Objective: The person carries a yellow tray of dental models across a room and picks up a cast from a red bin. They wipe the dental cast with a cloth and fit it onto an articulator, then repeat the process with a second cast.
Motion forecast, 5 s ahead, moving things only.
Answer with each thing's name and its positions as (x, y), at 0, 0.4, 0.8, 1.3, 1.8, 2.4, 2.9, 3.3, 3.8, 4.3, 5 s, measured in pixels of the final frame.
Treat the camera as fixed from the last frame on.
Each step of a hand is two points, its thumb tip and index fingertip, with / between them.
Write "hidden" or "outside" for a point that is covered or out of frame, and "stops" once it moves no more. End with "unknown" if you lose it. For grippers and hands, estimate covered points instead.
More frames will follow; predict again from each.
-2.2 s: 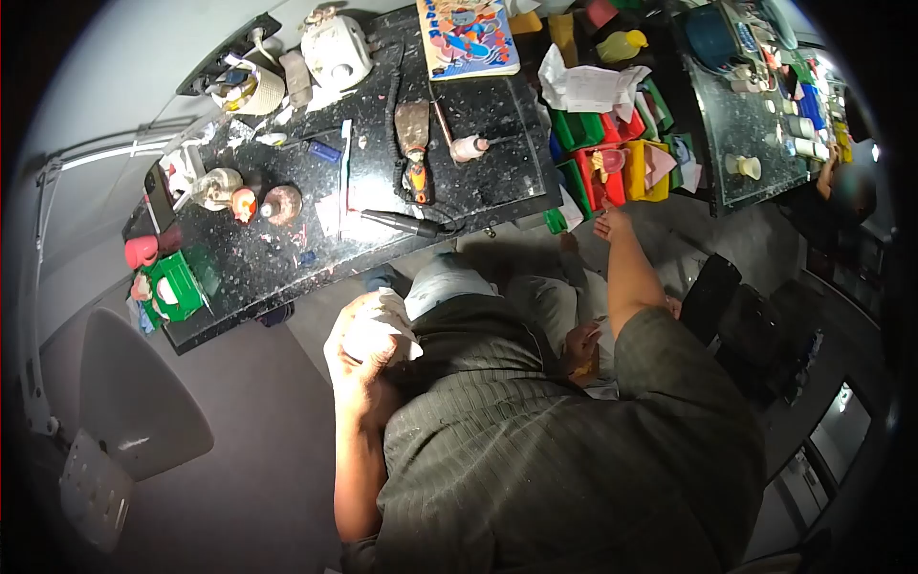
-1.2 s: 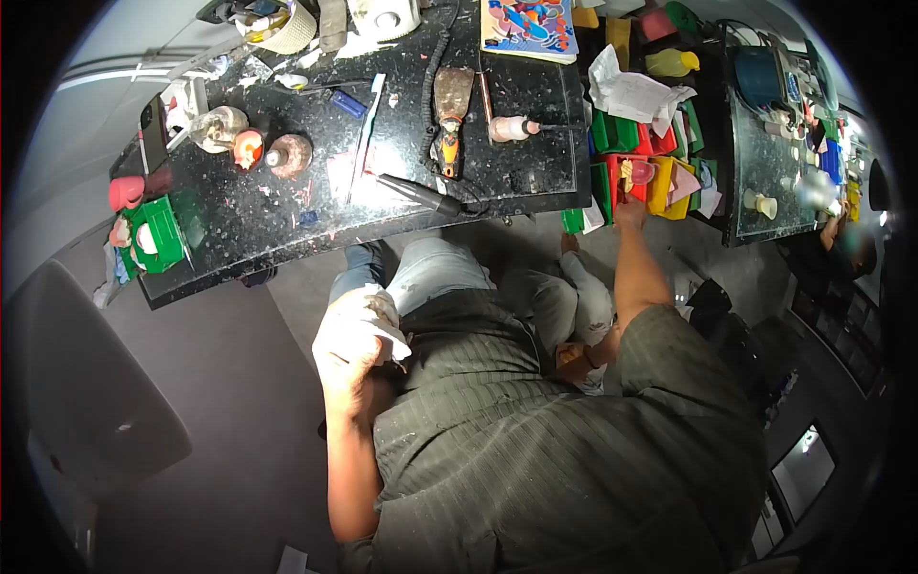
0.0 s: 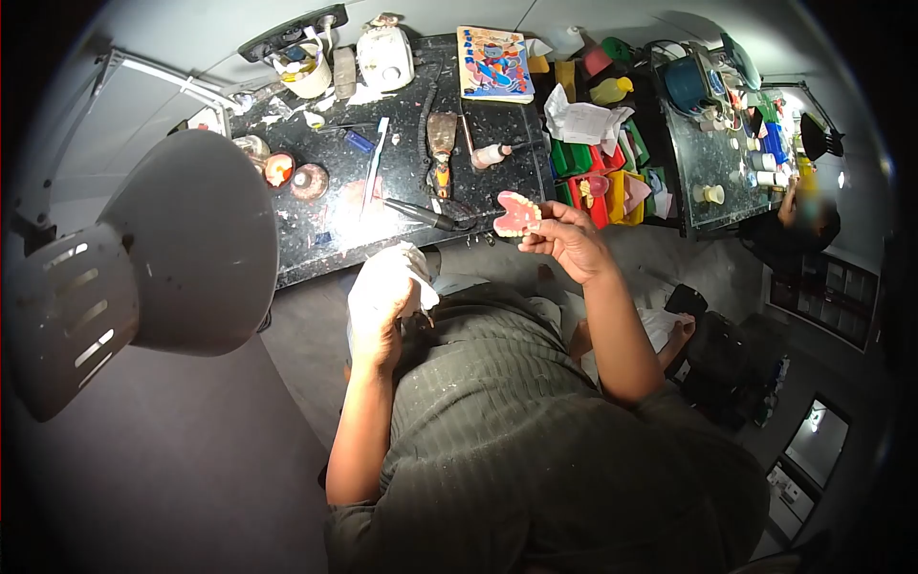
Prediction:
metal articulator with white plaster dental casts: (407, 281) (402, 291) (406, 286) (417, 288) (422, 293) (452, 289) (461, 292) (457, 299) (428, 311) (422, 318) (432, 329)
pink upper denture: (516, 215) (478, 233) (474, 245) (479, 253) (510, 279) hidden hidden hidden hidden hidden (455, 308)
left hand: (405, 286)/(402, 254) (397, 294)/(403, 262) (400, 290)/(406, 258) (411, 288)/(411, 256) (410, 288)/(411, 257) (427, 282)/(442, 257) (436, 279)/(445, 254) (417, 269)/(443, 262) (353, 270)/(399, 256) (364, 258)/(401, 255) (380, 257)/(416, 244)
right hand: (539, 220)/(532, 217) (505, 236)/(494, 230) (503, 247)/(490, 240) (496, 283)/(500, 265) (519, 257)/(502, 260) (447, 320)/(468, 272) (446, 318)/(473, 274) (446, 329)/(477, 280) (453, 361)/(470, 301) (433, 336)/(435, 299) (436, 303)/(433, 290)

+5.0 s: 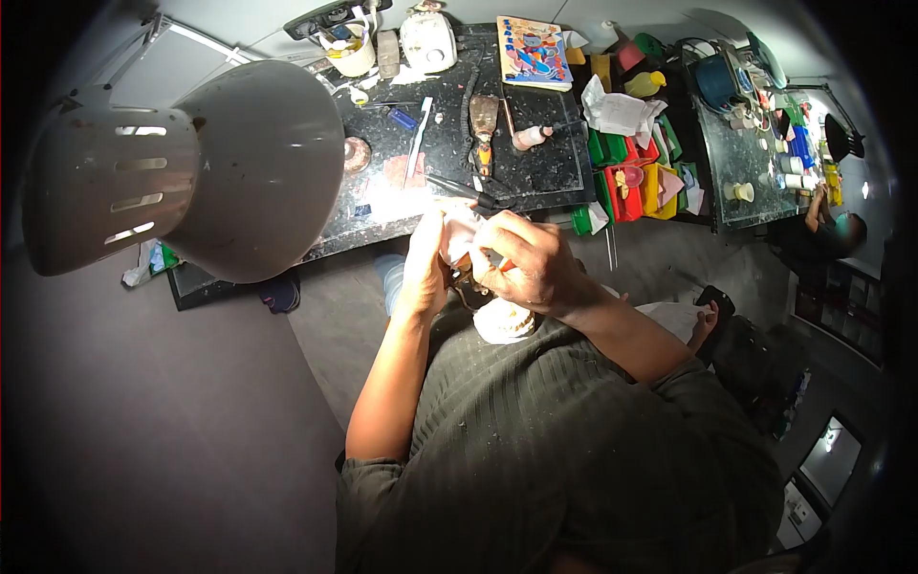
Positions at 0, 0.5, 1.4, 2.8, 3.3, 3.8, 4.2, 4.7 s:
metal articulator with white plaster dental casts: (476, 287) (464, 301) (489, 308) (480, 322) (468, 324) (474, 320) stops
pink upper denture: (502, 264) hidden hidden (464, 274) (464, 263) (480, 260) (483, 263) (469, 266)
small pale pink cloth: (633, 175) (633, 175) hidden (495, 245) (500, 232) (519, 218) (522, 216) (503, 240)
left hand: (429, 211)/(464, 204) (410, 246)/(437, 237) (482, 309)/(464, 230) (473, 301)/(475, 235) (479, 303)/(485, 218) (487, 298)/(500, 215) (482, 300)/(500, 220) (491, 298)/(486, 229)
right hand: (483, 258)/(482, 244) (636, 218)/(634, 214) (502, 294)/(501, 239) (503, 240)/(504, 234) (504, 229)/(496, 208) (497, 228)/(491, 220) (499, 218)/(495, 218) (514, 259)/(508, 216)

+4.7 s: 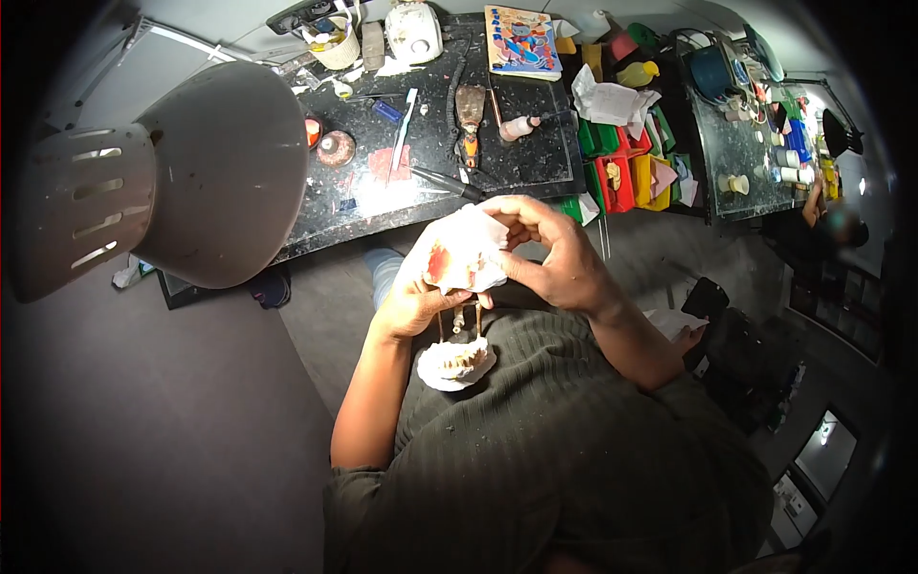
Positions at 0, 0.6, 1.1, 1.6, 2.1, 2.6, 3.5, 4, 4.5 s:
metal articulator with white plaster dental casts: (459, 321) (468, 320) (470, 321) (471, 314) (470, 315) (473, 325) (458, 289) (449, 303) (448, 332)
pink upper denture: (449, 263) (465, 261) (466, 261) (469, 255) (467, 259) (468, 273) (449, 258) (459, 284) (449, 327)
small pale pink cloth: (480, 237) (494, 242) (496, 225) (503, 239) (502, 247) (502, 246) (463, 216) (464, 245) (460, 279)
left hand: (473, 295)/(467, 224) (482, 300)/(487, 233) (478, 301)/(487, 219) (441, 241)/(488, 218) (433, 234)/(485, 232) (435, 244)/(482, 240) (435, 257)/(454, 232) (409, 275)/(447, 262) (392, 290)/(412, 287)
right hand: (495, 255)/(490, 210) (493, 250)/(492, 224) (496, 220)/(493, 217) (506, 219)/(492, 212) (508, 227)/(485, 218) (507, 234)/(492, 228) (484, 285)/(484, 265) (492, 311)/(491, 289) (487, 351)/(480, 315)

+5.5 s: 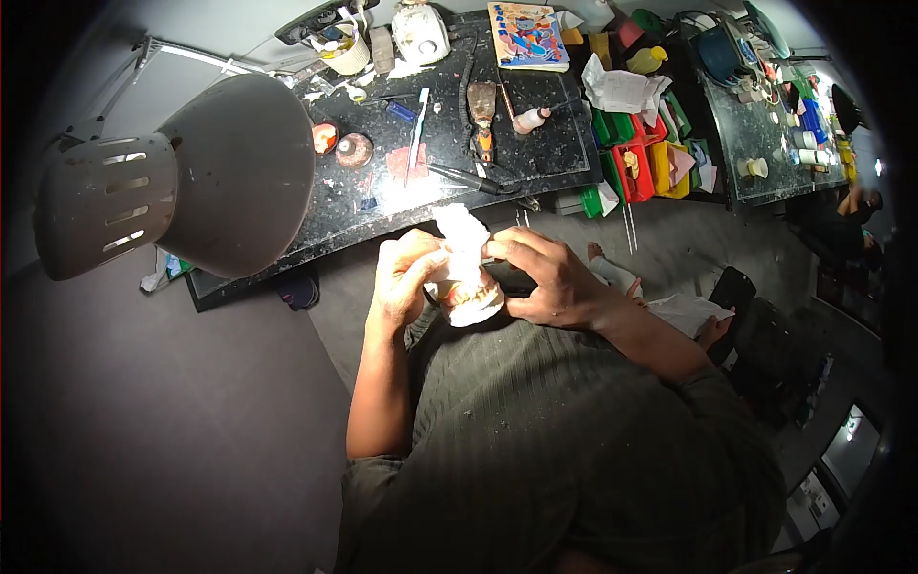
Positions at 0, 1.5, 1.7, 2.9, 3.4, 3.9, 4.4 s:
metal articulator with white plaster dental casts: (468, 291) (479, 277) (479, 270) (556, 238) (644, 209) (613, 231) (602, 250)
pink upper denture: (465, 291) (478, 272) (478, 266) hidden hidden hidden hidden
small pale pink cloth: (460, 235) (489, 247) (490, 242) hidden hidden hidden hidden
left hand: (439, 260)/(449, 255) (467, 240)/(479, 254) (467, 233)/(478, 253) (408, 225)/(427, 234) (370, 347)/(370, 356) (370, 313)/(369, 320) (382, 308)/(378, 312)
right hand: (502, 295)/(488, 253) (504, 296)/(493, 255) (503, 296)/(491, 247) (571, 243)/(565, 235) (650, 211)/(645, 209) (623, 237)/(618, 226) (603, 252)/(605, 238)

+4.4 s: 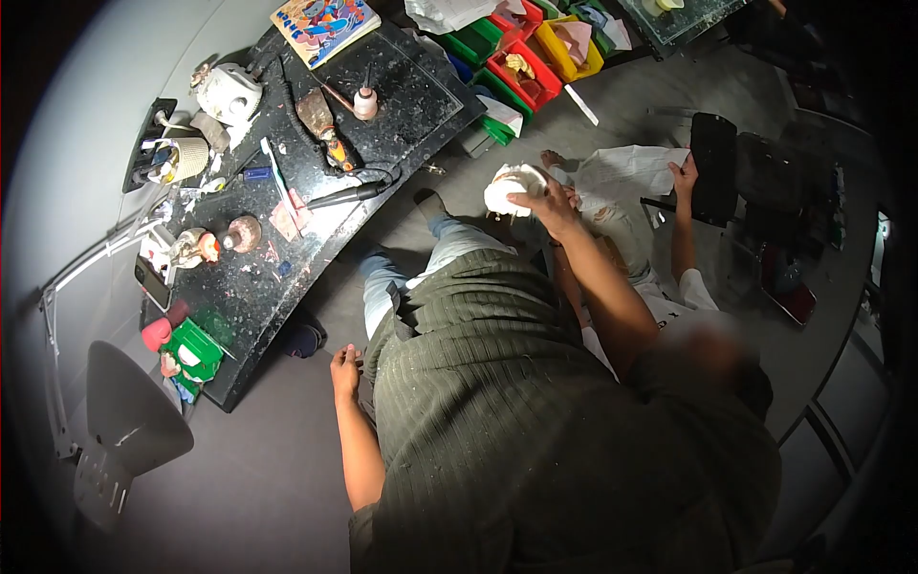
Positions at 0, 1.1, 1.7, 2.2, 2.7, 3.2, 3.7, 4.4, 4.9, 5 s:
metal articulator with white plaster dental casts: (514, 191) (473, 214) (447, 209) (410, 236) (396, 255) (396, 256) (412, 262) (410, 267) (409, 286) (409, 289)
pink upper denture: hidden (480, 216) (459, 211) (436, 241) (428, 258) (426, 257) (430, 261) (425, 263) (424, 278) (425, 281)
small pale pink cloth: hidden (466, 202) (439, 193) (409, 216) (399, 233) (398, 233) (403, 244) (405, 254) (398, 272) (399, 275)
left hand: (351, 343)/(353, 346) (356, 347)/(359, 350) (359, 349)/(364, 352) stops
right hand: (513, 195)/(512, 174) (480, 234)/(471, 196) (463, 232)/(452, 187) (440, 258)/(417, 208) (434, 285)/(406, 221) (434, 278)/(403, 222) (437, 283)/(405, 231) (423, 292)/(404, 252) (429, 304)/(404, 264) (434, 307)/(400, 268)

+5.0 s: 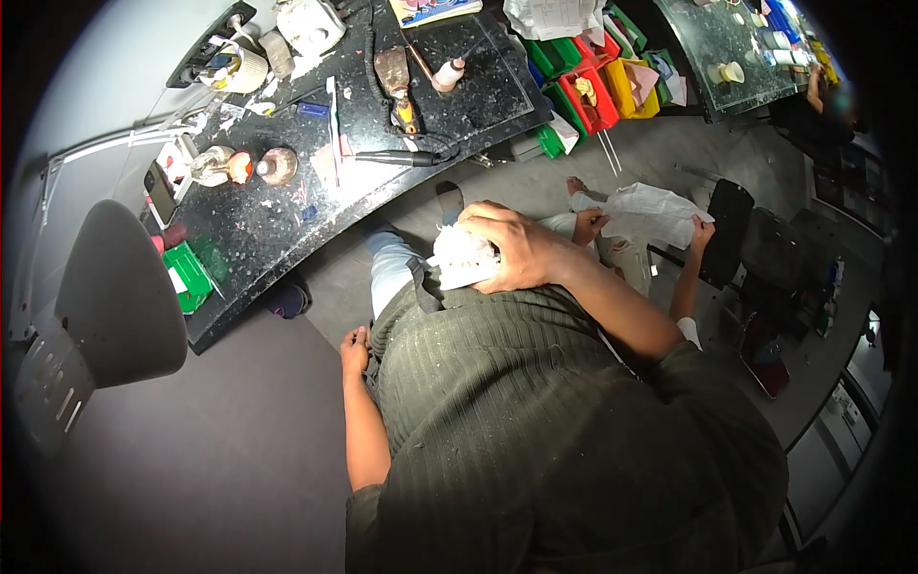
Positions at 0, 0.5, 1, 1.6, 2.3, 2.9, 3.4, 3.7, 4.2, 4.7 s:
metal articulator with white plaster dental casts: (465, 257) (467, 252) (569, 140) (597, 103) stops
left hand: (363, 325)/(364, 328) (362, 324)/(364, 329) (361, 329)/(364, 334) (358, 349)/(361, 351) (352, 329)/(354, 334) (363, 323)/(366, 326) (366, 346)/(368, 346) (377, 384)/(379, 386) (388, 386)/(391, 387) (386, 404)/(389, 405)
right hand: (480, 282)/(458, 235) (485, 276)/(463, 226) (563, 152)/(577, 132) (588, 111)/(605, 102) (590, 118)/(617, 108) (550, 229)/(559, 219) (540, 267)/(549, 258) (517, 326)/(524, 321) (531, 353)/(540, 352) (541, 334)/(548, 327)

